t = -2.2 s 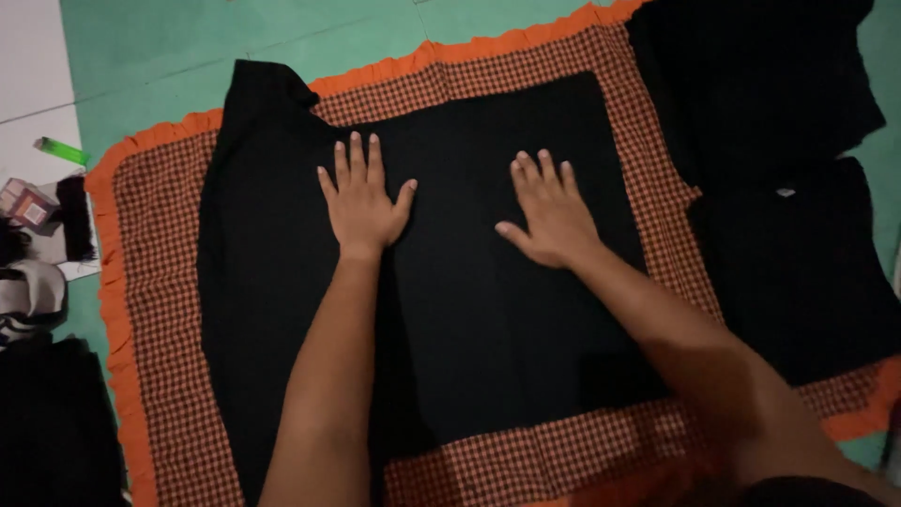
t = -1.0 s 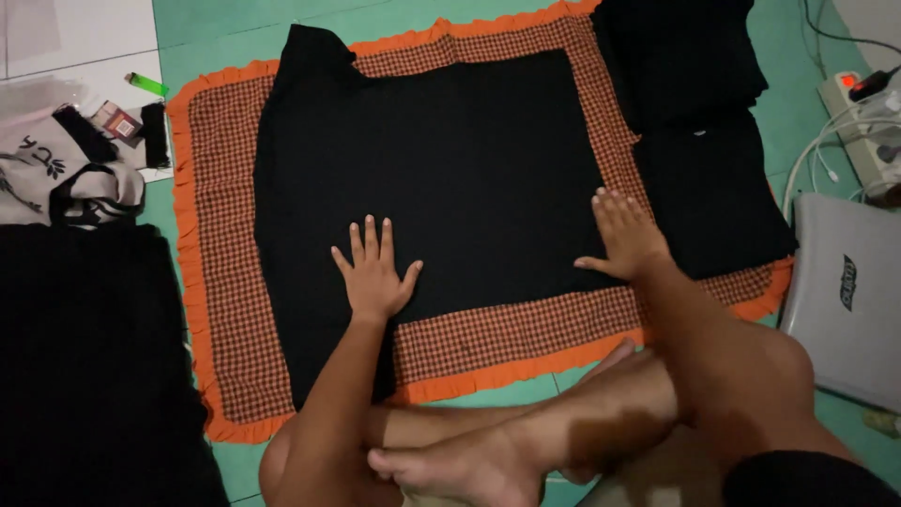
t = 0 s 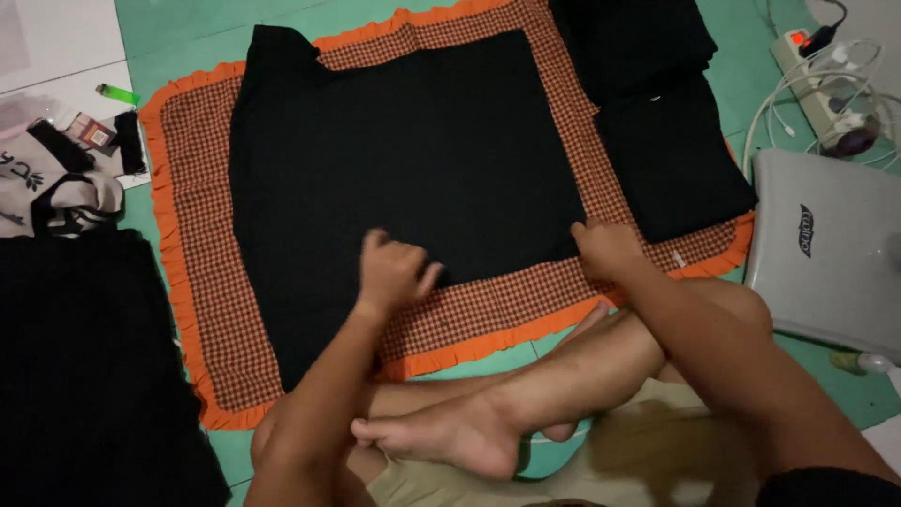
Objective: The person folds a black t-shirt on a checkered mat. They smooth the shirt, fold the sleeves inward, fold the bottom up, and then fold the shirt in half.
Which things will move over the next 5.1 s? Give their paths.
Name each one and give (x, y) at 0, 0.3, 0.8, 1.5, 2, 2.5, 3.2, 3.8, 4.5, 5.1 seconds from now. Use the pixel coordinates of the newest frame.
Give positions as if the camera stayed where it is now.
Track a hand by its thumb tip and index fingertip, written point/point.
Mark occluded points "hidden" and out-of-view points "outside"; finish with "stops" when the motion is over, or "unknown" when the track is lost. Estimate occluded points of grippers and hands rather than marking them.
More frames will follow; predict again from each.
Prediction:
left hand: (438, 268)/(418, 266) (443, 292)/(447, 272) (450, 296)/(444, 276) (460, 287)/(442, 280) (377, 315)/(356, 288) (322, 312)/(264, 315) (370, 307)/(364, 299) (368, 307)/(360, 291) (365, 303)/(357, 297) (360, 307)/(360, 299)
right hand: (588, 256)/(584, 239) (587, 236)/(576, 228) (583, 246)/(587, 247) (520, 238)/(553, 200) (552, 267)/(565, 198) (540, 259)/(542, 214) (546, 261)/(543, 244) (526, 265)/(526, 253) (492, 247)/(496, 250) (562, 234)/(560, 236)

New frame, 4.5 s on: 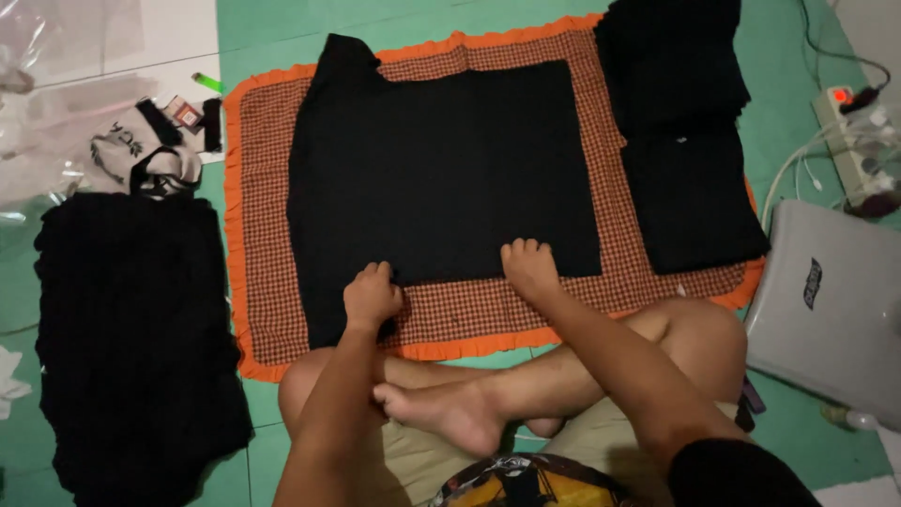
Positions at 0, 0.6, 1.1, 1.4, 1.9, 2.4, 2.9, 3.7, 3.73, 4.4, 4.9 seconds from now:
black t-shirt: (436, 177) (441, 181) (447, 172) (448, 169) (445, 167) (445, 168) (451, 169) (450, 163) (451, 162) (452, 149) (448, 148)
left hand: (391, 288)/(385, 281) (386, 290)/(387, 283) (388, 292)/(387, 285) (397, 282)/(393, 278) (401, 286)/(392, 279) (377, 289)/(378, 285) (368, 300)/(371, 293) (337, 254)/(338, 238) (338, 249)/(339, 234) (343, 187)/(343, 177) (347, 176)/(343, 167)
right hand: (511, 254)/(515, 258) (579, 252)/(577, 254) (583, 254)/(585, 250) (536, 277)/(527, 258) (556, 247)/(559, 249) (573, 256)/(573, 255) (589, 266)/(586, 255) (594, 231)/(590, 222) (594, 228)/(590, 219) (596, 182)/(583, 180) (588, 171)/(578, 164)

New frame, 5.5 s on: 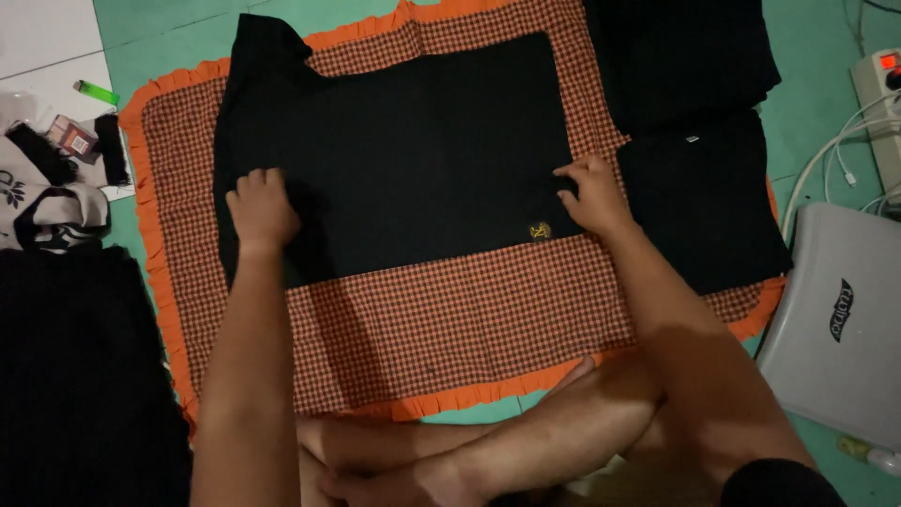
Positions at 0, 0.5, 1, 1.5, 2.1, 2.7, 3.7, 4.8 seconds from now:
black t-shirt: (397, 166) (396, 173) (378, 177) (381, 172) (379, 168) (374, 171) (374, 167) (384, 171)
left hand: (279, 200)/(279, 180) (296, 310)/(283, 293) (247, 290)/(229, 276) (237, 282)/(236, 281) (231, 282)/(231, 285) (230, 284)/(230, 289) (228, 287)/(226, 282) (260, 274)/(233, 257)
right hand: (563, 191)/(556, 174) (506, 232)/(528, 183) (358, 236)/(346, 213) (274, 189)/(262, 183) (264, 162)/(265, 156) (269, 170)/(247, 147) (265, 173)/(214, 151) (294, 172)/(278, 137)

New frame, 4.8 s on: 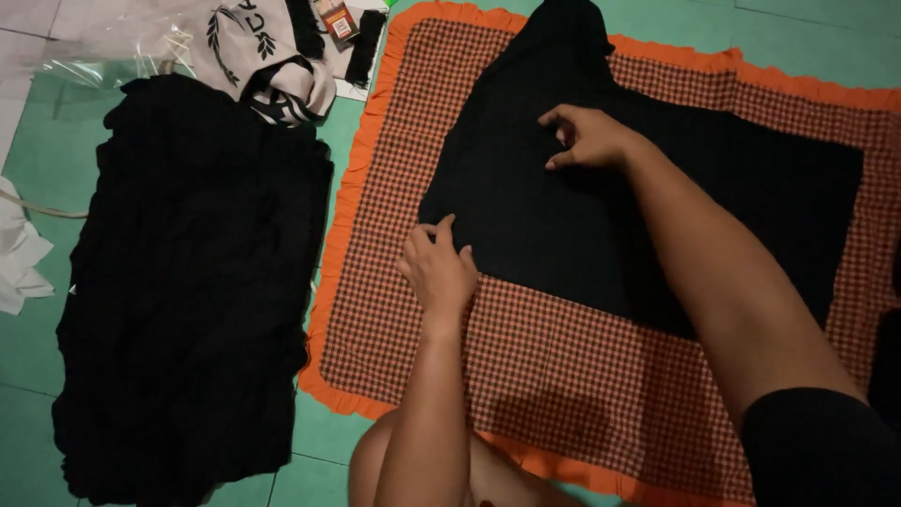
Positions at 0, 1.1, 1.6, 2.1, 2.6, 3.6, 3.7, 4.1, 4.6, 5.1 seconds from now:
left hand: (465, 251)/(449, 220) (402, 263)/(407, 237) (412, 246)/(413, 237) (416, 240)/(414, 238) (416, 242)/(408, 237) (495, 250)/(469, 208) (495, 249)/(469, 208) (496, 250)/(458, 212) (496, 249)/(458, 212) (515, 251)/(501, 213)
right hand: (549, 166)/(546, 123) (505, 135)/(515, 103) (510, 113)/(516, 102) (531, 130)/(502, 105) (528, 131)/(499, 107) (573, 144)/(565, 117) (570, 146)/(567, 109) (511, 187)/(500, 147) (500, 149)/(507, 105) (722, 275)/(728, 243)

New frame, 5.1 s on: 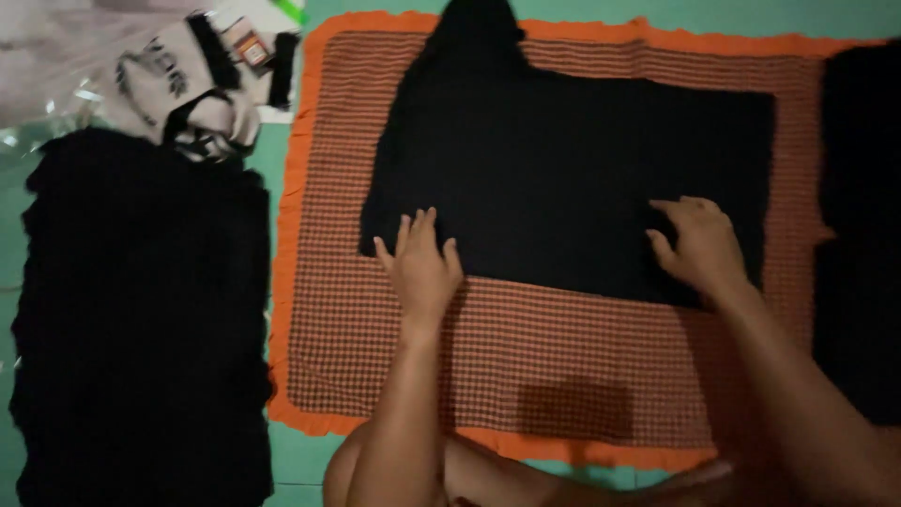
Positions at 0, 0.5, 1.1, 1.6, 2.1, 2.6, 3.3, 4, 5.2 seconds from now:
left hand: (450, 245)/(431, 211) (541, 222)/(547, 202) (534, 216)/(529, 209) (577, 231)/(571, 218) (573, 220)/(568, 212) (623, 248)/(623, 227) (663, 282)/(654, 231) (519, 213)/(514, 202) (430, 252)/(407, 218)
right hand: (652, 235)/(654, 203) (735, 258)/(753, 223) (756, 247)/(760, 242) (766, 259)/(757, 253) (763, 258)/(757, 240) (754, 255)/(766, 228) (729, 277)/(758, 240) (676, 275)/(715, 230) (561, 187)/(573, 160)

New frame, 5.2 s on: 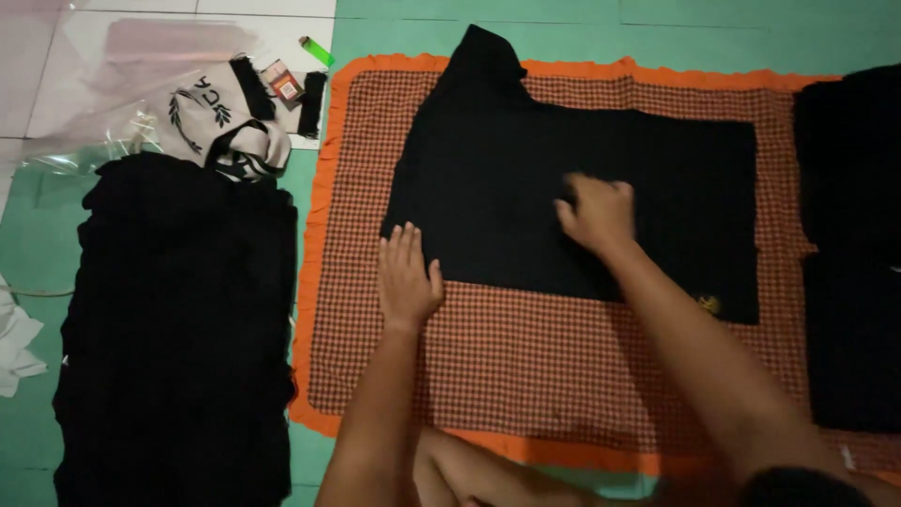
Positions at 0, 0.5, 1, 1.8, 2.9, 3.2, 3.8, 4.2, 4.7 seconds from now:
black t-shirt: (574, 203) (556, 193) stops
left hand: (438, 262)/(418, 231) (433, 261)/(409, 230) (429, 260)/(404, 231) (430, 261)/(406, 234) (428, 261)/(404, 234) (429, 262)/(404, 232) (423, 259)/(392, 230) (406, 265)/(381, 230) (374, 269)/(372, 258)
right hand: (558, 205)/(569, 181) (446, 145)/(449, 131) (437, 139)/(447, 123) (507, 165)/(515, 151) (435, 162)/(428, 141) (495, 181)/(498, 139) (462, 230)/(459, 173) (436, 257)/(441, 193) (436, 255)/(441, 191)

